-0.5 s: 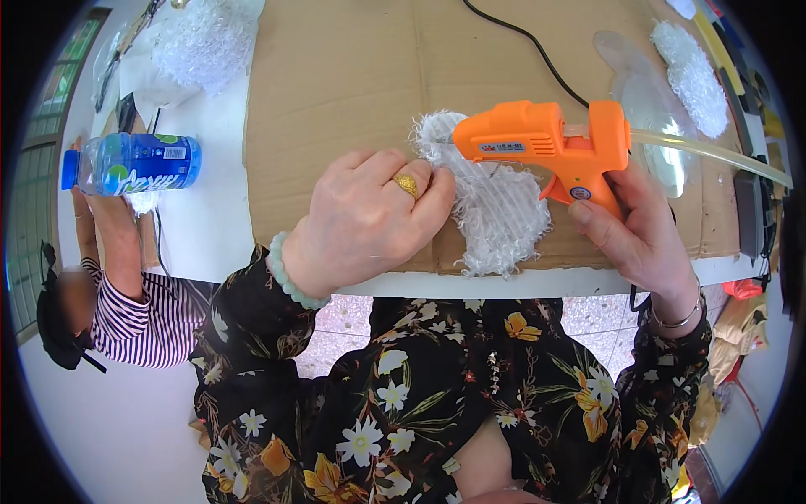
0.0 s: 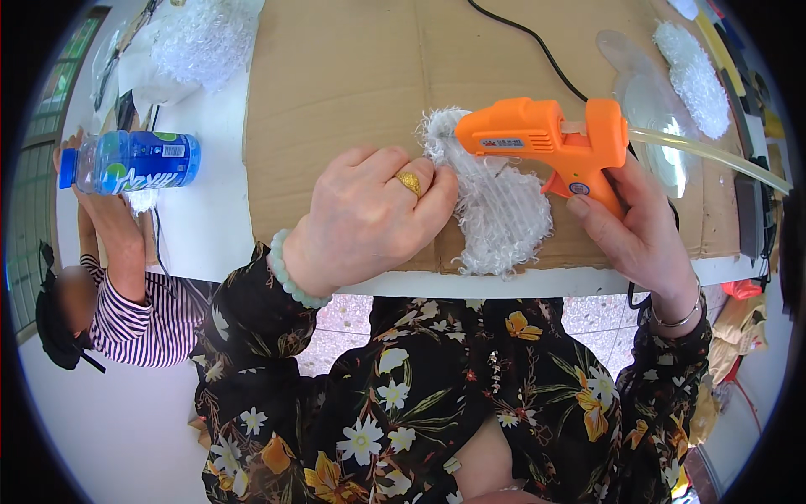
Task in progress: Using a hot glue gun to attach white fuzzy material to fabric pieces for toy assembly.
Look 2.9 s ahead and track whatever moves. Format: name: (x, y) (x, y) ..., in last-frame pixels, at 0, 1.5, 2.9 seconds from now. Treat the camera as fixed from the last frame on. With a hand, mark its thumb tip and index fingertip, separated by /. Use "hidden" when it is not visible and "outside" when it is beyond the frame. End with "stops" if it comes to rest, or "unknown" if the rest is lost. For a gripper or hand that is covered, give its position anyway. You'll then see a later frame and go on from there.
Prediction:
orange hot glue gun: (557, 141) (566, 145) (574, 189)
right hand: (577, 205)/(568, 149) (590, 211)/(589, 163) (590, 248)/(574, 201)

